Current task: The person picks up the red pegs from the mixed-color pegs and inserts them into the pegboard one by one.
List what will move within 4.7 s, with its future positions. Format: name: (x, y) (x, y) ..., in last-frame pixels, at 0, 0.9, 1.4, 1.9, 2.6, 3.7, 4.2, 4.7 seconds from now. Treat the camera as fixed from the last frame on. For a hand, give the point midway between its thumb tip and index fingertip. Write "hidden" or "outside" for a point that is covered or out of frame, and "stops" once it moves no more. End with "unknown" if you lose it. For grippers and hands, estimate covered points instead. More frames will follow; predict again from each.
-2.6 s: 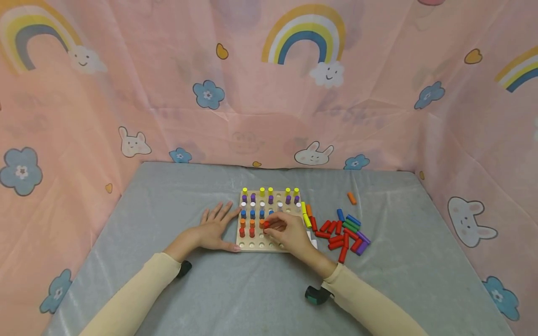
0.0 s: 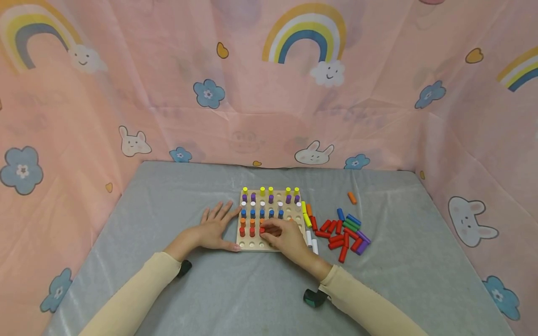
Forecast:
right hand: (267, 231) (278, 223) (292, 216) (309, 209) (320, 210) (319, 218) stops

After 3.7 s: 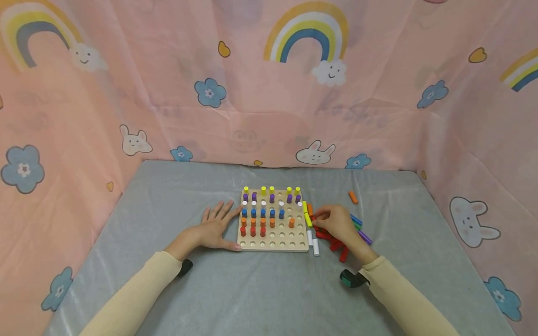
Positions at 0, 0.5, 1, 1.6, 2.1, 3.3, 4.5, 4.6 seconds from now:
red wooden peg: (314, 220) (315, 219) (315, 215) (315, 212) (307, 214) (290, 218) (278, 222) (277, 223)
right hand: (320, 218) (320, 219) (321, 216) (317, 213) (310, 214) (294, 218) (283, 223) (282, 223)

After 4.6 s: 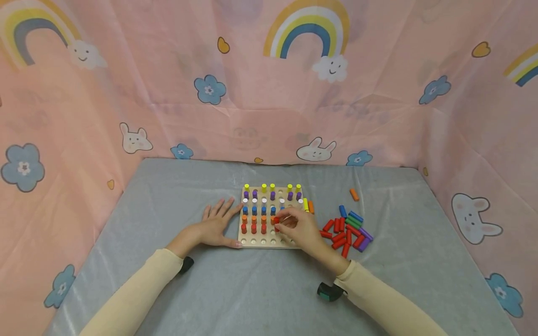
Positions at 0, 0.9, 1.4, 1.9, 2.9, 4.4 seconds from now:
right hand: (283, 221) (282, 224) (280, 226) (280, 228) (283, 222) (325, 223)

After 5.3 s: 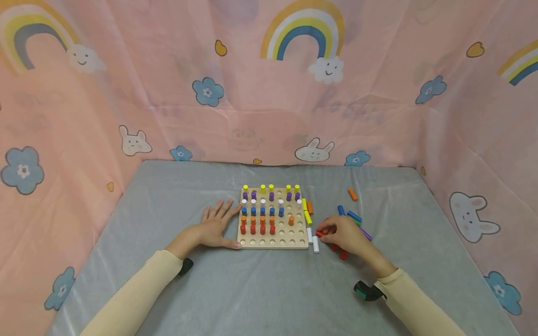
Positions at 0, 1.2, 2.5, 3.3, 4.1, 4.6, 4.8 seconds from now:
red wooden peg: (322, 233) (312, 226) (292, 221) (285, 224) stops
right hand: (325, 234) (315, 228) (295, 223) (289, 225) stops

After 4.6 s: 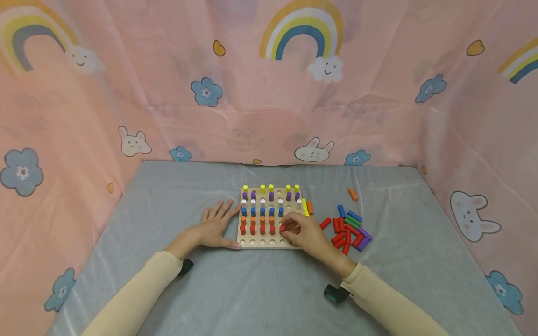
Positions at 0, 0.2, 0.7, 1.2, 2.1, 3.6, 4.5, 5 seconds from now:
red wooden peg: (325, 223) (325, 223) (325, 223) (325, 223) (325, 223) (325, 224) (315, 222) (306, 224)
right hand: (288, 228) (288, 227) (294, 222) (314, 215) (326, 222) (327, 226) (318, 224) (309, 225)

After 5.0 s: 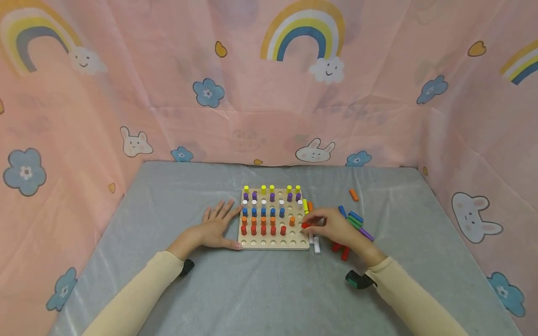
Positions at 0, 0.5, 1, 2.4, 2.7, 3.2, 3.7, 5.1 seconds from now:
red wooden peg: (307, 225) (301, 225) (296, 225) (293, 230) stops
right hand: (310, 226) (304, 227) (300, 227) (301, 227) (312, 224) (332, 228) (342, 235) (340, 240)

